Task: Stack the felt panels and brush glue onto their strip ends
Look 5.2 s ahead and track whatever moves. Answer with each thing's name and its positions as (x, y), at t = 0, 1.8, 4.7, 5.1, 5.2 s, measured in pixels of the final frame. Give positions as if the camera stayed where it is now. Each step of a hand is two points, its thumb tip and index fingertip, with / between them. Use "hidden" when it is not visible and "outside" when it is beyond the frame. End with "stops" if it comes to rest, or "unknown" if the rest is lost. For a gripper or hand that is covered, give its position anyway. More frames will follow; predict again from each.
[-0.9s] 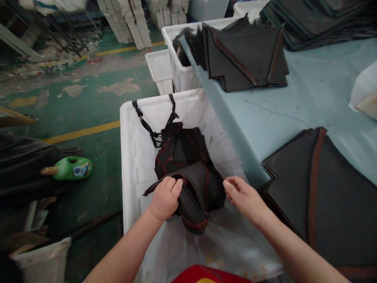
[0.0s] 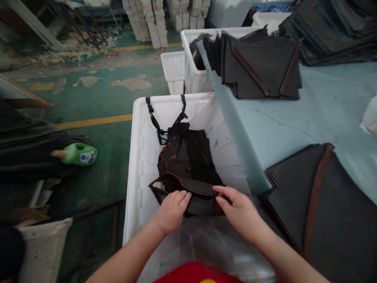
black felt panel with brown strips: (193, 197) (285, 203) (313, 213) stops
black felt panel with brown strips: hidden hidden (190, 177) (200, 154) (202, 165)
left hand: (183, 205)/(192, 195) outside/(365, 146) (190, 159)/(188, 153) (185, 167)/(191, 160) (183, 185)/(193, 174)

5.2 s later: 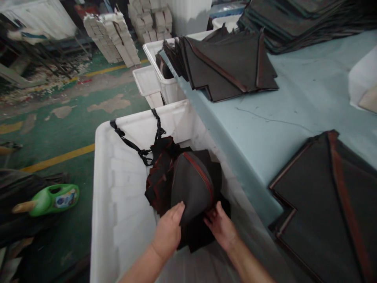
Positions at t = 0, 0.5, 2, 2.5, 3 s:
black felt panel with brown strips: (193, 189) (194, 204) (114, 272) hidden hidden
left hand: (174, 225)/(184, 204) (182, 274)/(190, 239) unknown
right hand: (218, 204)/(209, 203) (177, 262)/(171, 252) (227, 258)/(225, 261) outside unknown

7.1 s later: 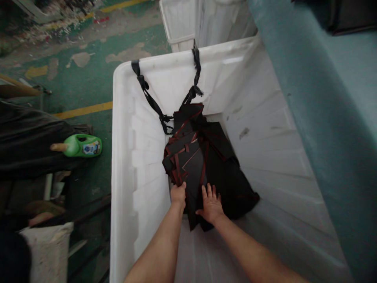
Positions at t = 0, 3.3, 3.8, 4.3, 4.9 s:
bunch of black felt panels with brown strips: (191, 173) (198, 222) hidden hidden hidden
right hand: (199, 210)/(204, 185) outside unknown

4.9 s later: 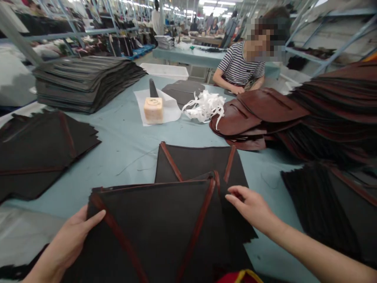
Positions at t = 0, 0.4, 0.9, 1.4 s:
bunch of black felt panels with brown strips: (159, 232) (156, 228) (157, 232) (178, 232)
left hand: (107, 209)/(109, 197) (117, 201)/(114, 192) (114, 200)/(114, 192) (108, 205)/(109, 199)
right hand: (226, 193)/(226, 193) (209, 223)/(206, 221) (213, 205)/(218, 211) (214, 208)/(220, 204)

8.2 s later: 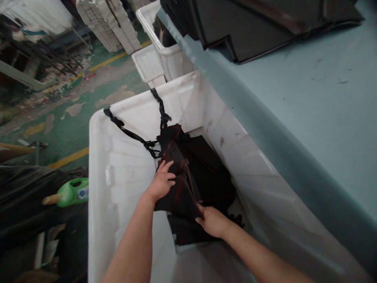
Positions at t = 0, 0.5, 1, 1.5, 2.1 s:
bunch of black felt panels with red edges: (180, 195) (194, 212) hidden hidden hidden
left hand: (173, 184)/(176, 183) (177, 215)/(186, 223) unknown

